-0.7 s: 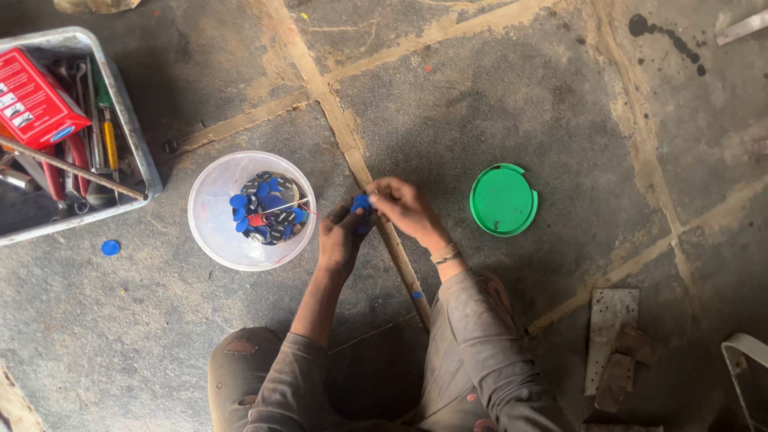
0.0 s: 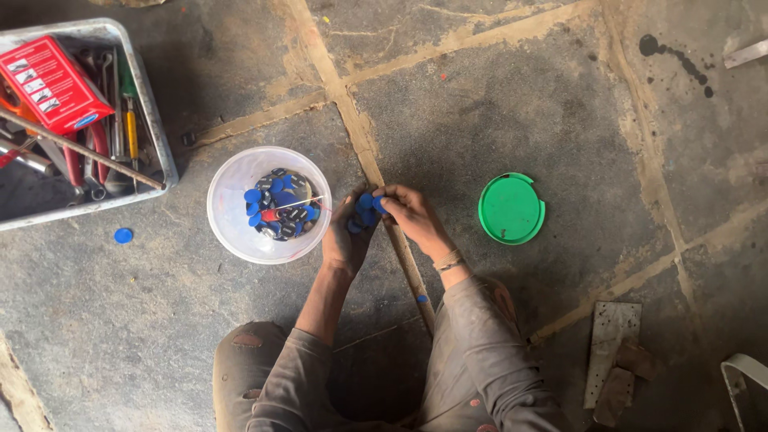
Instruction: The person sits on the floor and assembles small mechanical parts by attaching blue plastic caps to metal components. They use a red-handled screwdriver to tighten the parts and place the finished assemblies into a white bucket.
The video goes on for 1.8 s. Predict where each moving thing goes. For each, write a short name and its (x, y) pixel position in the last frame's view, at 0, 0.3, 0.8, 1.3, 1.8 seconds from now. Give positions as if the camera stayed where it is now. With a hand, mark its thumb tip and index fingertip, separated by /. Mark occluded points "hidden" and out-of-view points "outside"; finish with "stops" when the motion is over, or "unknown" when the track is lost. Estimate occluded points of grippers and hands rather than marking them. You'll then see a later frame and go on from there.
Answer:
bunch of blue plastic caps: (366, 211) (377, 217) (418, 196) hidden hidden
left hand: (349, 198)/(363, 186) (356, 204)/(368, 183) (359, 199)/(357, 190) (392, 201)/(386, 188) (389, 201)/(391, 196)
right hand: (382, 199)/(378, 199) (377, 198)/(373, 190) (424, 166)/(415, 184) (336, 163)/(323, 180) (494, 191)/(501, 187)

